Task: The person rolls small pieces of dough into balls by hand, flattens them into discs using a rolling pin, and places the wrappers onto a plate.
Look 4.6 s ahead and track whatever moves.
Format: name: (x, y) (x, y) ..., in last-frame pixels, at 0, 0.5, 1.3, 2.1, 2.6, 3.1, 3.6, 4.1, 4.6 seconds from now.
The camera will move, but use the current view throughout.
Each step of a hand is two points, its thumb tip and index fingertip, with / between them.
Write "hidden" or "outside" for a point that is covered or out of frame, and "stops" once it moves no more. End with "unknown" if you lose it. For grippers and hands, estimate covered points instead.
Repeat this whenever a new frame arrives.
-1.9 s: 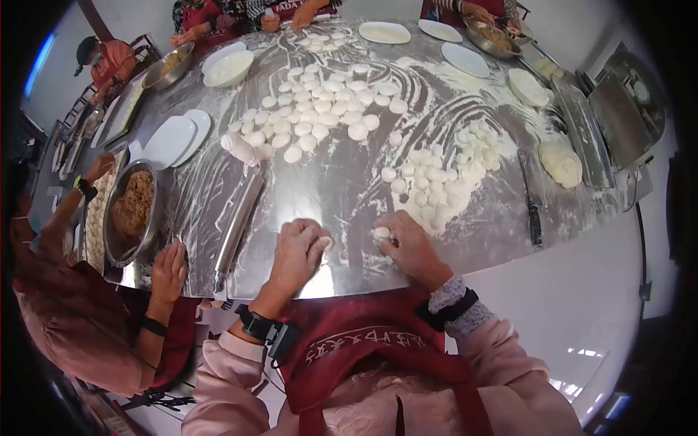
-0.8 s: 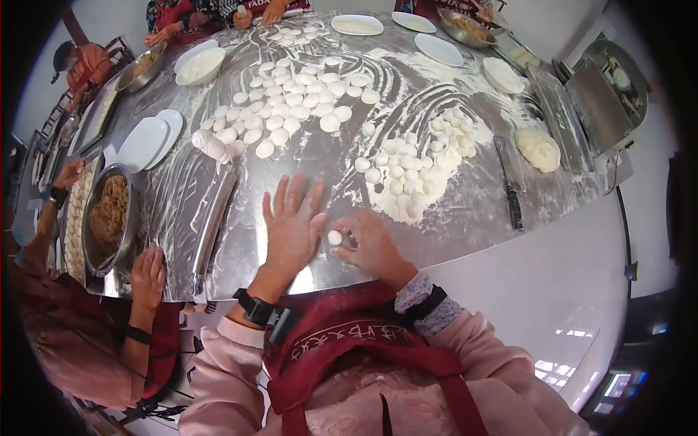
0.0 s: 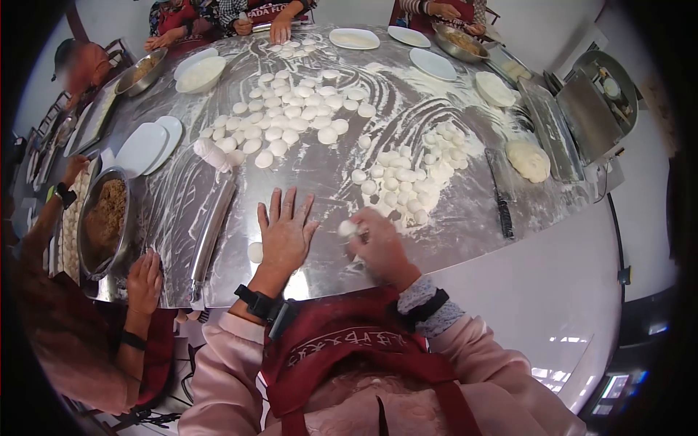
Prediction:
small white dough piece: (286, 247) (257, 247) stops
small white dough piece: (348, 229) hidden hidden (279, 242) stops
small white dough piece: hidden hidden (329, 246) hidden hidden (262, 258) stops
small white dough piece: hidden hidden hidden hidden (340, 242) (360, 245) (354, 250) hidden hidden
small white dough piece: hidden hidden hidden hidden (355, 242) (402, 235) (418, 240) (408, 240) (341, 239)
left hand: (314, 223)/(310, 195) (367, 220)/(365, 188) (321, 214)/(314, 187) (352, 232)/(354, 202) (345, 247)/(348, 231) (361, 255)/(356, 236) (354, 261)/(355, 236) (376, 233)/(379, 201) (334, 208)/(326, 173)
right hand: (352, 237)/(356, 221) (389, 209)/(384, 193) (332, 257)/(328, 238) (397, 238)/(406, 224) (362, 245)/(360, 233) (382, 251)/(385, 232) (384, 261)/(388, 237) (386, 261)/(387, 240) (341, 252)/(344, 235)

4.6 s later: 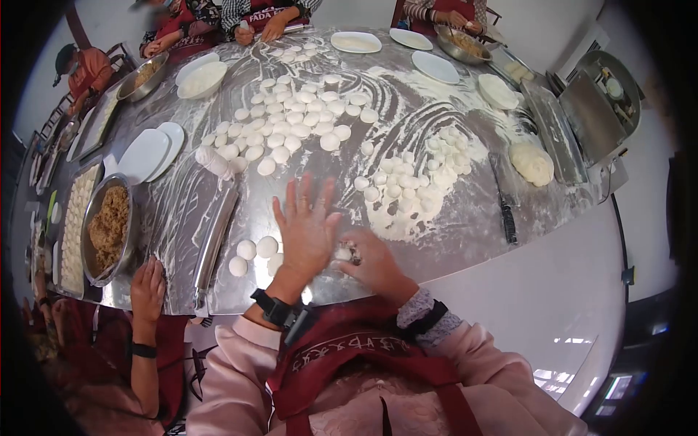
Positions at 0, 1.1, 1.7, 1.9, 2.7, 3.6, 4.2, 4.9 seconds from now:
small white dough piece: (342, 254) (287, 255) stops
small white dough piece: hidden hidden (350, 243) (355, 249) (276, 262) stops
small white dough piece: hidden hidden hidden hidden (359, 183) (359, 183) (364, 241) (306, 258)
left hand: (337, 217)/(329, 182) (384, 218)/(387, 183) (339, 224)/(337, 194) (338, 222)/(335, 193) (390, 233)/(396, 203) (387, 241)/(390, 213) (356, 207)/(354, 179) (366, 216)/(366, 185)
right hand: (344, 260)/(347, 243) (391, 232)/(394, 212) (357, 259)/(355, 235) (362, 257)/(362, 237) (425, 216)/(431, 202) (386, 195)/(376, 173) (364, 249)/(358, 230) (399, 230)/(406, 213)

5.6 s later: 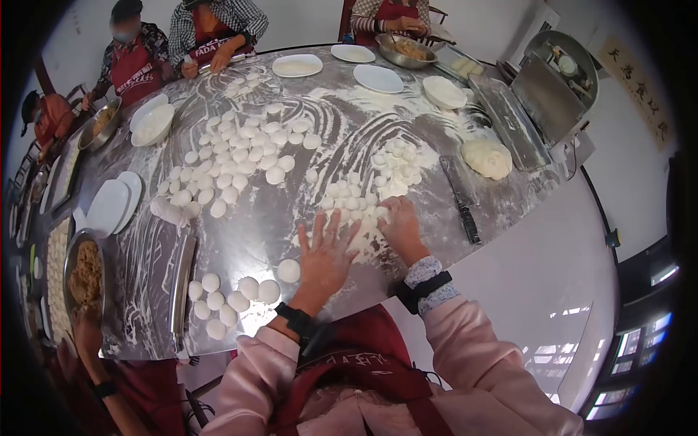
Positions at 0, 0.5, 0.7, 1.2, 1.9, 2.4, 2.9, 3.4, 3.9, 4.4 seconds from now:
small white dough piece: (382, 214) (290, 271) (290, 271) (290, 271) hidden hidden hidden hidden hidden hidden
right hand: (382, 220)/(383, 203) (345, 271)/(349, 260) (367, 267)/(370, 259) (331, 295)/(316, 270) (263, 218)/(246, 200) (280, 138)/(275, 121) (397, 147)/(400, 138) (300, 233)/(289, 201) (350, 230)/(340, 211) (311, 261)/(296, 240)

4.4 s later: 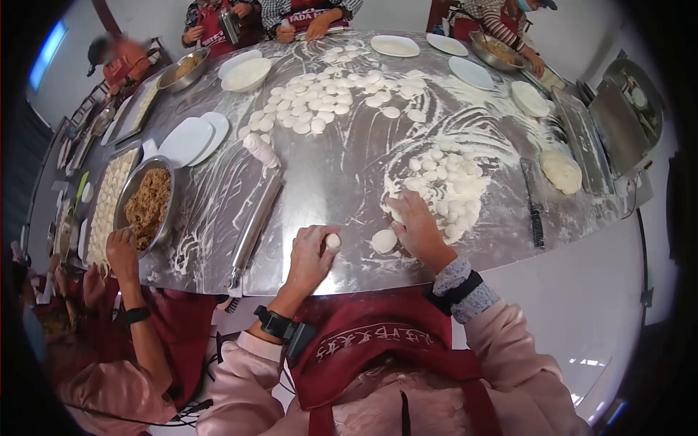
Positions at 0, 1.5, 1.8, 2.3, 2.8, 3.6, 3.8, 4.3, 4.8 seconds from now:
small white dough piece: (384, 241) (351, 245) (355, 244) (337, 232) (319, 221) stops
small white dough piece: (333, 241) hidden (296, 235) stops
small white dough piece: hidden hidden (387, 211) (371, 244) hidden hidden hidden hidden (322, 241)
small white dough piece: hidden hidden hidden hidden hidden (401, 218) (405, 219) (418, 218) (427, 222)
left hand: (333, 250)/(335, 230) (325, 206)/(320, 182) (362, 257)/(370, 237) (332, 221)/(331, 204) (404, 217)/(398, 180) (388, 229)/(390, 213) (388, 227)/(387, 218) (376, 211)/(380, 206) (389, 240)/(391, 226)
right hand: (398, 223)/(389, 199) (372, 248)/(370, 231) (394, 220)/(386, 201) (371, 255)/(369, 233) (416, 217)/(420, 195) (399, 224)/(398, 212) (403, 222)/(403, 214) (423, 213)/(419, 210) (421, 224)/(427, 209)

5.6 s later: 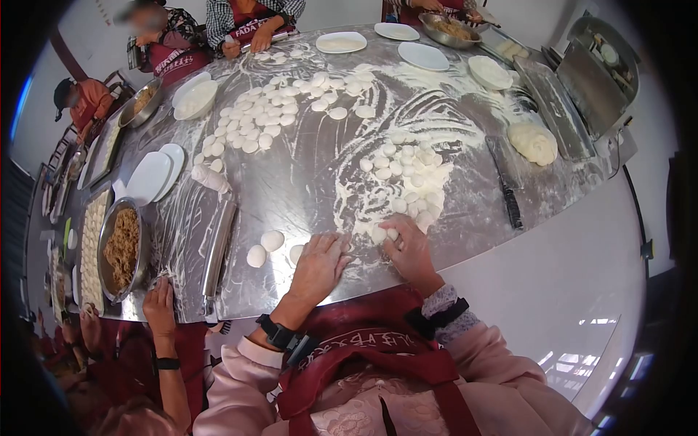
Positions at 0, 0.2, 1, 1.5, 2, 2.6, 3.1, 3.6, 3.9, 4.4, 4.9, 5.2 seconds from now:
small white dough piece: (390, 233) (396, 232) (378, 242) (395, 235) hidden hidden hidden hidden hidden hidden hidden hidden
small white dough piece: hidden hidden (365, 245) (328, 234) (354, 229) (354, 233) (348, 238) (346, 240) (345, 239) stops
left hand: (346, 257)/(348, 235) (335, 218)/(324, 186) (350, 236)/(342, 224) (325, 234)/(324, 224) (355, 236)/(355, 224) (355, 240)/(354, 225) (350, 244)/(342, 234) (347, 250)/(350, 232) (369, 214)/(356, 170) (379, 217)/(380, 190) (380, 254)/(387, 235) (379, 259)/(382, 242)
right hand: (387, 238)/(386, 226) (391, 236)/(391, 224) (375, 248)/(374, 235) (392, 245)/(393, 227) (428, 240)/(423, 226) (426, 240)/(425, 225) (428, 240)/(427, 224) (428, 238)/(426, 224) (425, 240)/(424, 224) (424, 241)/(423, 225) (393, 254)/(393, 237) (392, 255)/(394, 241)

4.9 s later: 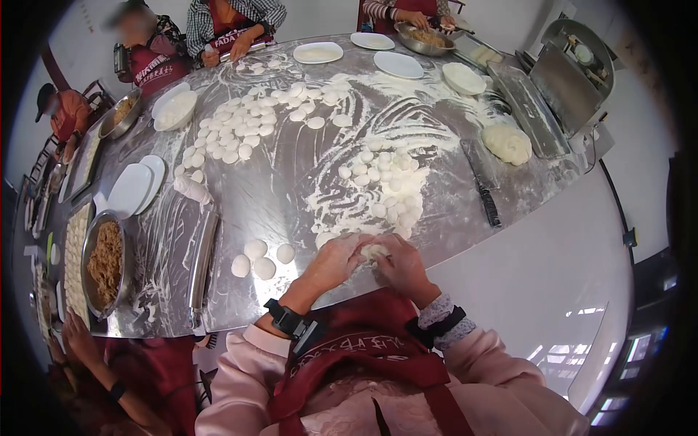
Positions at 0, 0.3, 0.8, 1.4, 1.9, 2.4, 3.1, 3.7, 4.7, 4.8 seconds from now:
small white dough piece: (371, 252) (364, 254) (359, 261) (336, 221) (323, 223) (321, 222) stops
left hand: (363, 258)/(369, 238) (363, 262)/(364, 246) (358, 269)/(363, 252) (333, 223)/(338, 212) (324, 227)/(322, 213) (337, 188)/(325, 160) (334, 253)/(337, 236) (322, 254)/(324, 242) (388, 241)/(383, 205) (392, 249)/(387, 213)
right hand: (376, 257)/(375, 241) (375, 258)/(377, 244) (396, 251)/(391, 229) (426, 234)/(425, 221) (422, 236)/(423, 222) (420, 235)/(419, 224) (369, 258)/(366, 240) (356, 253)/(361, 242) (399, 245)/(397, 233) (405, 241)/(402, 232)

